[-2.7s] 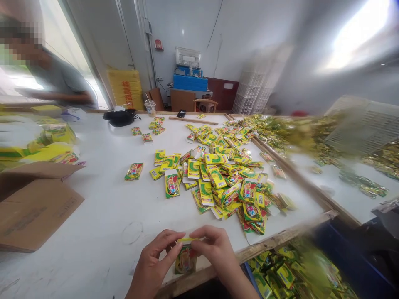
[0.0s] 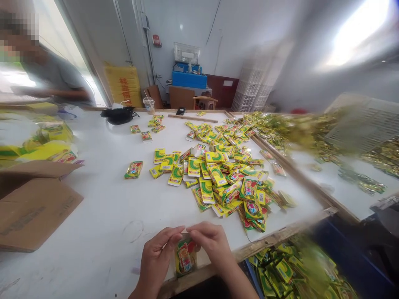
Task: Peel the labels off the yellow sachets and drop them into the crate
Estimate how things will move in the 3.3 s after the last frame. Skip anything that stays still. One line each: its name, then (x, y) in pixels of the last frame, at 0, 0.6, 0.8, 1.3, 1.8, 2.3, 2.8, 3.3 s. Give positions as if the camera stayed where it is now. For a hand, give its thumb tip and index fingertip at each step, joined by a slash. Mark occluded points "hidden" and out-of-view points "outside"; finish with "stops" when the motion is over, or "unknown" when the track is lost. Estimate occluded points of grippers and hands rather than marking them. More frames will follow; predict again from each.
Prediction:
yellow sachet: (185, 253) (186, 255) (187, 257) (316, 271) hidden hidden hidden hidden
yellow sachet: (206, 191) (206, 191) (206, 191) (207, 190) (193, 246) (189, 252) (194, 261) (195, 254)
left hand: (182, 234)/(185, 229) (182, 247)/(185, 231) (182, 252)/(187, 241) (210, 190)/(204, 176) (180, 235)/(187, 235) (181, 244)/(182, 256) (193, 255)/(194, 241) (193, 255)/(196, 236)
right hand: (192, 232)/(188, 231) (191, 245)/(189, 235) (190, 245)/(186, 240) (325, 265)/(323, 255) (196, 242)/(190, 235) (196, 239)/(190, 240) (201, 252)/(194, 250) (204, 246)/(195, 241)

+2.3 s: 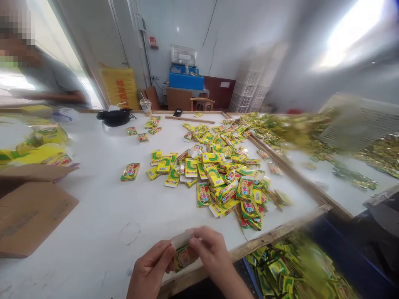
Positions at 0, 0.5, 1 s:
yellow sachet: (185, 252) (189, 260) (191, 253)
left hand: (177, 244)/(178, 256) (189, 255)/(190, 241) (189, 254)/(192, 236)
right hand: (192, 238)/(187, 240) (197, 251)/(190, 249) (200, 245)/(191, 240)

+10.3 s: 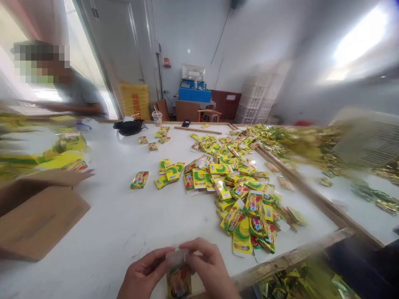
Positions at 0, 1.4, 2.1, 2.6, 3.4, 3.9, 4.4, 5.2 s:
yellow sachet: (178, 274) (202, 278) hidden hidden hidden hidden hidden hidden
yellow sachet: (233, 216) (233, 216) (202, 266) (195, 277) (196, 276) (196, 278) (204, 276) hidden
yellow sachet: (242, 237) (242, 237) (242, 237) (242, 237) (242, 237) (242, 237) (242, 237) (191, 285)
left hand: (172, 262)/(175, 252) (186, 281)/(195, 259) (198, 264)/(188, 230) (193, 283)/(200, 262) (190, 267)/(196, 254) (188, 276)/(196, 259) unknown
right hand: (185, 257)/(181, 252) (215, 271)/(209, 269) (229, 257)/(217, 250) (204, 279)/(202, 273) (202, 256)/(200, 256) (202, 269)/(199, 262) (218, 281)/(214, 278) (215, 273)/(210, 253)

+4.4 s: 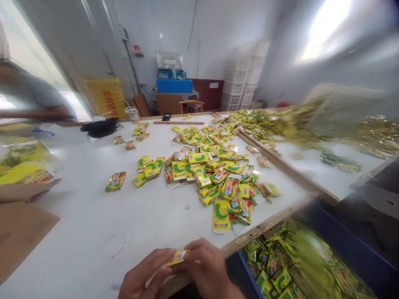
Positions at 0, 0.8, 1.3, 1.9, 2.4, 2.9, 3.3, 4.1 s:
yellow sachet: (221, 216) (170, 270) (164, 242) (170, 240) (164, 259) (161, 264) (162, 265) (173, 260)
right hand: (191, 261)/(186, 260) (189, 255)/(182, 239) (168, 246)/(168, 234) (169, 231)/(168, 231) (165, 231)/(166, 230) (161, 242)/(164, 238) (166, 244)/(161, 243) (184, 250)/(181, 244)

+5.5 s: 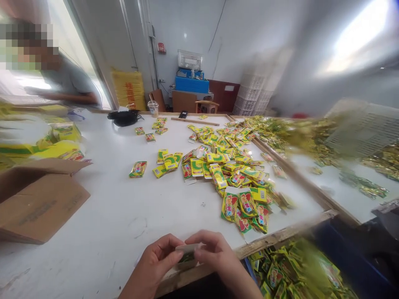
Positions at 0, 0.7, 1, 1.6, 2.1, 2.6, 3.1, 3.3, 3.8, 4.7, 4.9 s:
yellow sachet: (188, 255) (183, 252) (184, 252) (185, 254) (183, 256) (293, 259) hidden hidden hidden hidden hidden
yellow sachet: (230, 204) (230, 204) (230, 204) (230, 204) (230, 204) (235, 201) (203, 244) (195, 252) stops
left hand: (184, 250)/(186, 254) (177, 236)/(177, 229) (180, 243)/(183, 232) (181, 252)/(184, 234) (183, 260)/(188, 244) (234, 207)/(226, 189) (197, 246)/(196, 224) (182, 246)/(187, 232) (199, 247)/(196, 257) (186, 244)/(191, 236) (186, 251)/(192, 237)
right hand: (195, 254)/(189, 247) (190, 229)/(186, 230) (190, 233)/(189, 231) (190, 247)/(190, 240) (192, 251)/(185, 250) (300, 251)/(296, 247) (218, 233)/(213, 231) (206, 246)/(205, 244) (200, 261)/(202, 249) (197, 241)/(195, 235) (200, 244)/(195, 238)

